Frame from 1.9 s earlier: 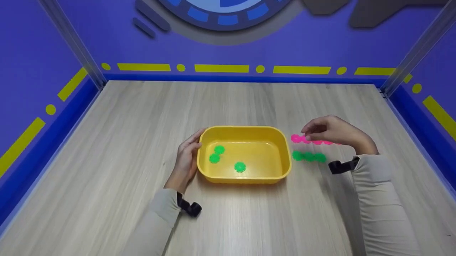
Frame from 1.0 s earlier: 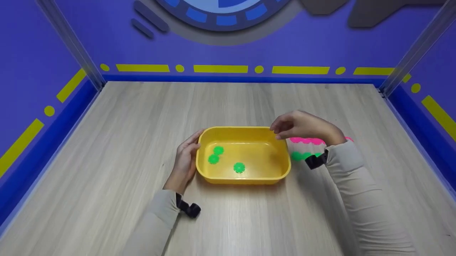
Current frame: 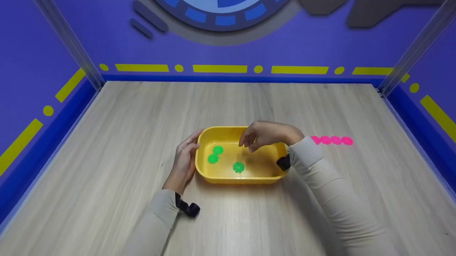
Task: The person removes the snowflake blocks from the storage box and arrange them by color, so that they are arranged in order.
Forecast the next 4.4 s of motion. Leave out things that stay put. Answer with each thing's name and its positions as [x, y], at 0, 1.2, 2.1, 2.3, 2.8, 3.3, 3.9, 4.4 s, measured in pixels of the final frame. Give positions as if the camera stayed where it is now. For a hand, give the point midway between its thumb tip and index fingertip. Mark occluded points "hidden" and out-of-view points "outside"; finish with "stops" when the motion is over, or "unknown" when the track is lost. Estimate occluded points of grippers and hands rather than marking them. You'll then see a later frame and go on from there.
right hand: [248, 152] [242, 166] [242, 170] [242, 170] [244, 168] [243, 170] [245, 168] [247, 164]

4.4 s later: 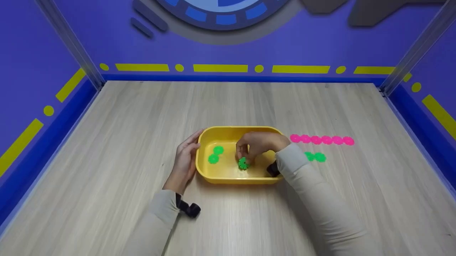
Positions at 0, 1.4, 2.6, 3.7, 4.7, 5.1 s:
green snowflake block: [243, 164] [258, 153] [284, 146] [317, 148] [330, 153] [332, 155]
right hand: [247, 164] [262, 153] [288, 146] [322, 148] [334, 153] [336, 154]

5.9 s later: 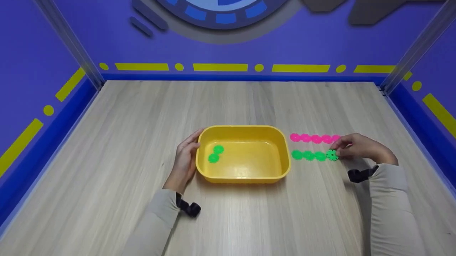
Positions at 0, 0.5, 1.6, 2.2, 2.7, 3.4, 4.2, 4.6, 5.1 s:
right hand: [336, 155] [335, 155] [325, 143] [311, 138] [297, 137] [270, 132] [242, 140] [233, 145] [226, 148]

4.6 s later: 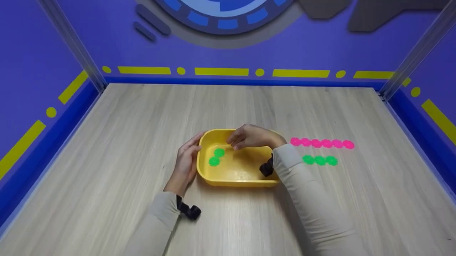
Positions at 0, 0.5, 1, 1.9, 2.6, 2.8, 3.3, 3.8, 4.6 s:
green snowflake block: [219, 153] [219, 153] [219, 153] [224, 160] [225, 161] [226, 160] [228, 160] [231, 159] [235, 153]
right hand: [234, 149] [227, 152] [223, 156] [226, 162] [229, 163] [230, 163] [231, 161] [235, 159] [240, 152]

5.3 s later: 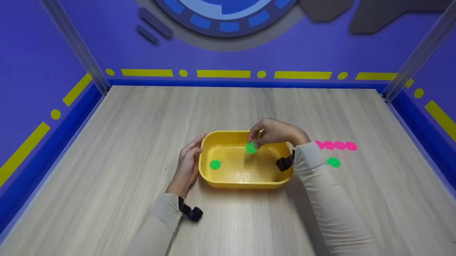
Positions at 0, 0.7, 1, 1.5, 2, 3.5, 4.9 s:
green snowflake block: [252, 148] [278, 143] [287, 144] [307, 144] [324, 149] [345, 159] [347, 162]
right hand: [255, 148] [282, 143] [291, 143] [309, 145] [329, 149] [349, 159] [349, 159]

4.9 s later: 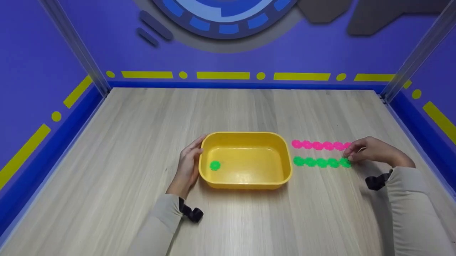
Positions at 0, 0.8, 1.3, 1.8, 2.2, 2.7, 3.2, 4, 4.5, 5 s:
right hand: [348, 160] [333, 146] [315, 141] [298, 137] [282, 139] [262, 146] [249, 150] [226, 160] [222, 164] [219, 166]

